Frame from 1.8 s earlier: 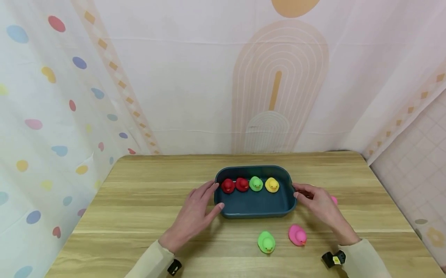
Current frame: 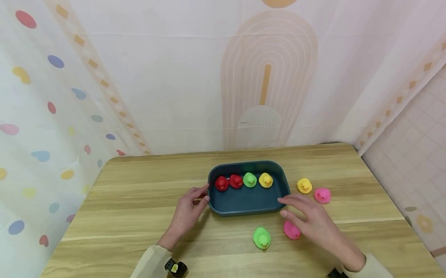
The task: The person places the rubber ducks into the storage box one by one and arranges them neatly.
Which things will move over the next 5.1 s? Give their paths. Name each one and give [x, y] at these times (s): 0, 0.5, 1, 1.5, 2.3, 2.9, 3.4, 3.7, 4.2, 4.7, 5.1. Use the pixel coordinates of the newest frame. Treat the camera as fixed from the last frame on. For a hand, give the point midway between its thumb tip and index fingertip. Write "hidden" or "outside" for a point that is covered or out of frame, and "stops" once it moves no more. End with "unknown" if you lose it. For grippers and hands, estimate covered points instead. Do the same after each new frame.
green rubber duck: [262, 238] [262, 238] [262, 238] [262, 239] [248, 232] [239, 216] [233, 200] [228, 198] [223, 200] stops
right hand: [268, 205] [256, 224] [248, 234] [249, 239] [236, 232] [229, 216] [223, 198] [218, 196] [213, 197] stops

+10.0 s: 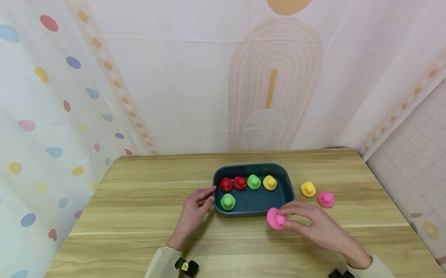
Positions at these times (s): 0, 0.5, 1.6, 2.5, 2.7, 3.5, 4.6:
pink rubber duck: [277, 219] [269, 211] [251, 199] [245, 196] [245, 197] [243, 200] [243, 200]
right hand: [269, 218] [261, 210] [242, 195] [236, 193] [235, 194] [233, 197] [232, 199]

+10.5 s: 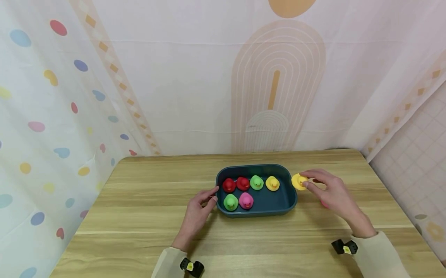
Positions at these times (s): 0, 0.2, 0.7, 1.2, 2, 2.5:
yellow rubber duck: [300, 181] [296, 182] [287, 185] [277, 189] [267, 193] [263, 195]
right hand: [289, 179] [287, 180] [277, 183] [267, 187] [257, 192] [254, 192]

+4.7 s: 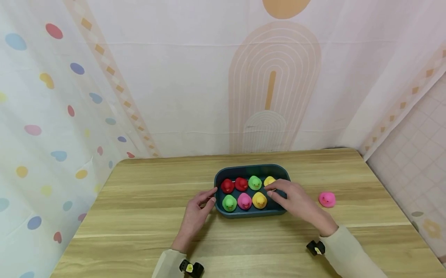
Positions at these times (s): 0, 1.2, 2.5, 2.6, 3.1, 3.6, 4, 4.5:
right hand: [256, 191] [297, 184] [316, 189] [316, 191] [314, 195] [314, 196] [314, 194] [310, 190]

